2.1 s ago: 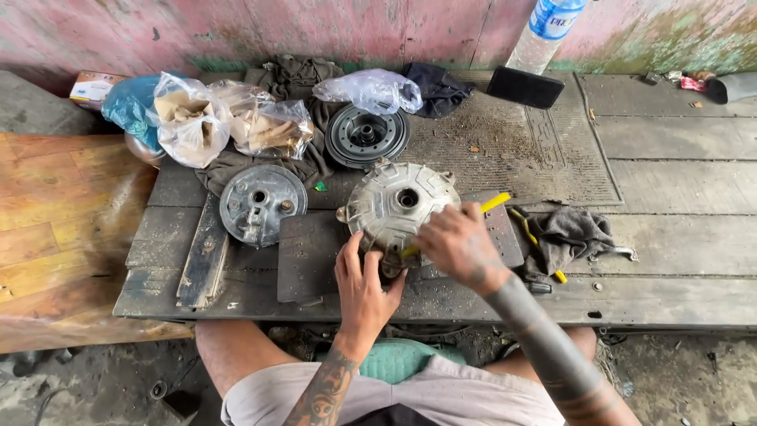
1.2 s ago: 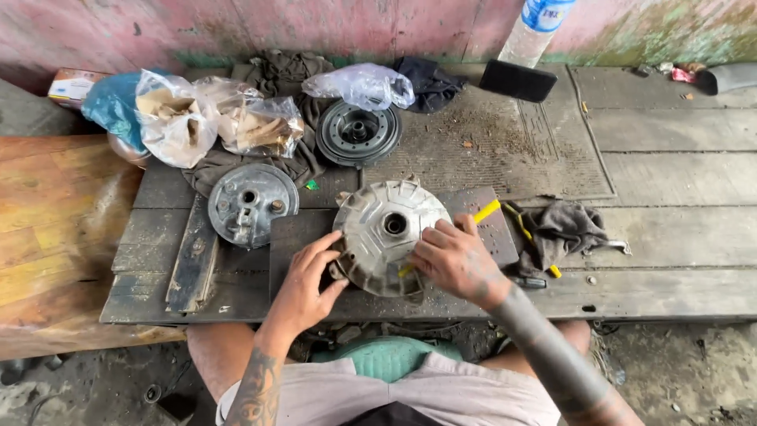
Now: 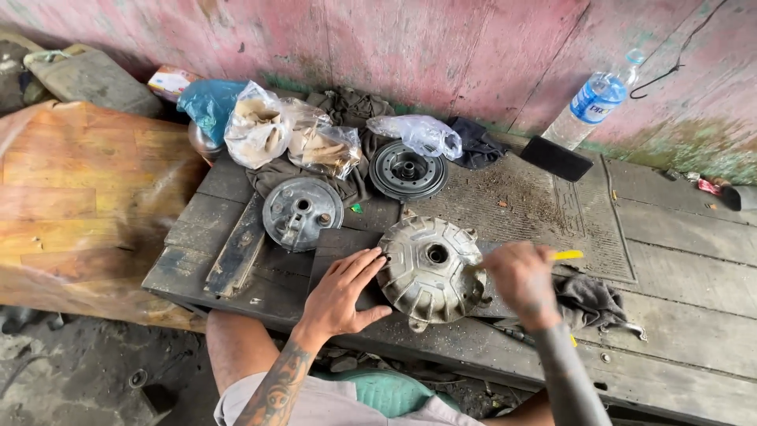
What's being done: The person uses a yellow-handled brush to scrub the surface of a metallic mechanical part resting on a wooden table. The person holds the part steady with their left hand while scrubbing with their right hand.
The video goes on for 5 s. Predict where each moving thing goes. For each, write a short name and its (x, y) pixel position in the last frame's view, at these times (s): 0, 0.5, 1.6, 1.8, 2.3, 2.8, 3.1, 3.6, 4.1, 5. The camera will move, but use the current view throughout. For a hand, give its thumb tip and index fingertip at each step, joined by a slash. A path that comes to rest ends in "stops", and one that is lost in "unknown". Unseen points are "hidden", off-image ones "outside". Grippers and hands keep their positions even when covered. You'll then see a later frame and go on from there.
yellow-handled brush: (526, 260) (505, 271) (504, 273) (486, 282) (518, 262) (510, 253) (507, 254) (520, 270) (478, 280) (514, 263)
left hand: (390, 310)/(385, 260) (410, 335)/(381, 249) (410, 335)/(388, 250) (410, 333)/(390, 251) (412, 343)/(395, 255) (413, 341)/(395, 255) (414, 341)/(395, 255) (407, 337)/(397, 267) (404, 321)/(393, 254) (402, 329)/(399, 285)
right hand: (489, 259)/(489, 269) (475, 271)/(469, 285) (465, 271)/(451, 287) (457, 290)/(458, 307) (481, 263)/(482, 274) (469, 256)/(481, 261) (467, 261)/(479, 269) (481, 265)/(482, 279) (438, 284)/(439, 293) (477, 257)/(477, 270)

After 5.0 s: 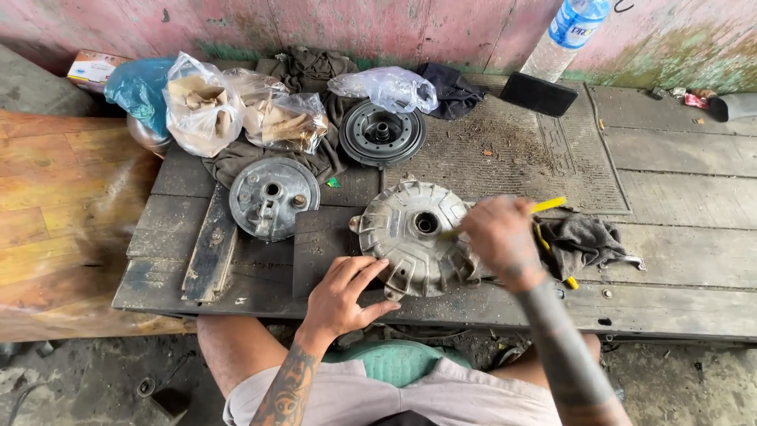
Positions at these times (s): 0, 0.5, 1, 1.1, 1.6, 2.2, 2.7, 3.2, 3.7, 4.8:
yellow-handled brush: (506, 218) (482, 231) (467, 235) (506, 207) (490, 223) (570, 236) (609, 237) (545, 238) (512, 266) (453, 201)
ribbed silver metal hub cover: (416, 237) (416, 235) (416, 234) (417, 235) (417, 236) (420, 237) (422, 230) (431, 225) (424, 227) (418, 226)
left hand: (398, 307)/(387, 262) (396, 305)/(386, 260) (397, 305)/(387, 259) (395, 304)/(386, 259) (396, 303)/(387, 258) (396, 304)/(382, 259) (429, 303)/(402, 273) (419, 250)/(392, 192) (429, 237)/(395, 186) (414, 262)/(385, 209)
right hand: (466, 218)/(469, 231) (439, 252)/(451, 260) (428, 259)/(438, 264) (461, 215)/(476, 219) (460, 227)/(452, 243) (582, 213)/(586, 245) (615, 235)/(612, 227) (543, 260)/(537, 241) (516, 296)/(516, 252) (463, 213)/(445, 202)

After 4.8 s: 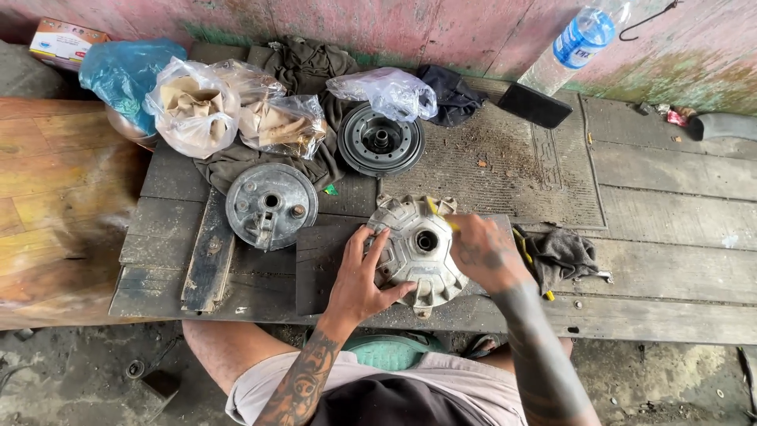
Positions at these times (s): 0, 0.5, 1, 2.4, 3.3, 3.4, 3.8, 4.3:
right hand: (462, 241)/(444, 227) (456, 247)/(437, 227) (459, 246)/(439, 231) (462, 246)/(440, 235) (464, 238)/(447, 234) (445, 234)/(434, 225) (455, 242)/(447, 236) (446, 231)/(440, 213)

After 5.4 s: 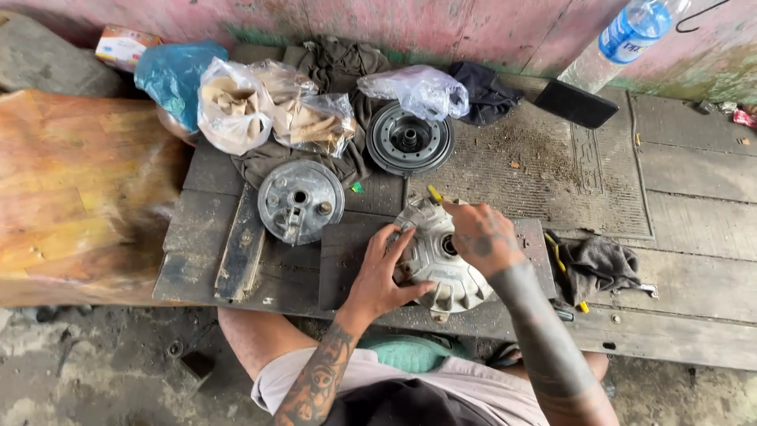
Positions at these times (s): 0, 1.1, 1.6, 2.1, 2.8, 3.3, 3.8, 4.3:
yellow-handled brush: (455, 213) (458, 212) (462, 215) (586, 247) (544, 312) (478, 324) (473, 336) (470, 321)
left hand: (434, 291)/(414, 229) (436, 285)/(416, 227) (437, 286)/(416, 226) (427, 286)/(399, 225) (417, 301)/(414, 290) (455, 259)/(449, 221) stops
right hand: (460, 234)/(449, 213) (463, 232)/(459, 227) (465, 242)/(454, 226) (592, 266)/(583, 250) (549, 334)/(546, 325) (485, 359)/(483, 325) (480, 370)/(480, 342) (474, 348)/(471, 321)

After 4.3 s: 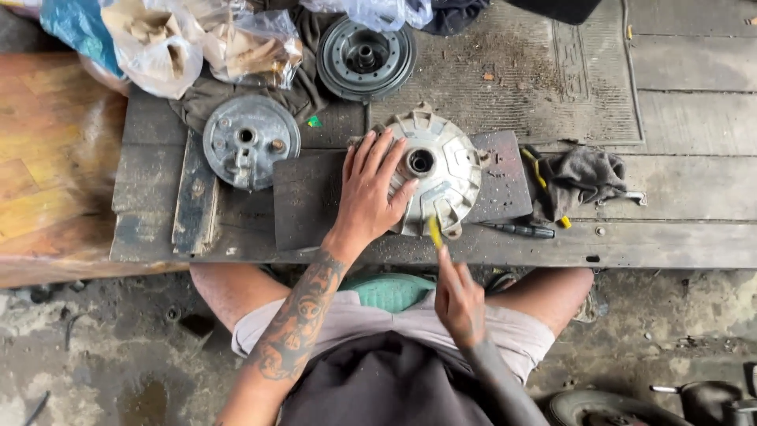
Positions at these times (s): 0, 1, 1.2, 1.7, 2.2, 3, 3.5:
yellow-handled brush: (440, 248) (446, 260) (445, 225) (464, 259) (461, 225) (468, 245) (468, 256)
left hand: (418, 182)/(404, 143) (414, 185)/(409, 144) (419, 182)/(411, 140) (414, 177)/(419, 138) (442, 167)/(419, 136) (444, 173)/(425, 142) (441, 171)/(426, 144)
right hand: (446, 275)/(440, 247) (448, 294)/(451, 263) (449, 261)/(444, 228) (475, 288)/(470, 263) (463, 252)/(466, 231) (471, 272)/(466, 247) (473, 285)/(474, 260)

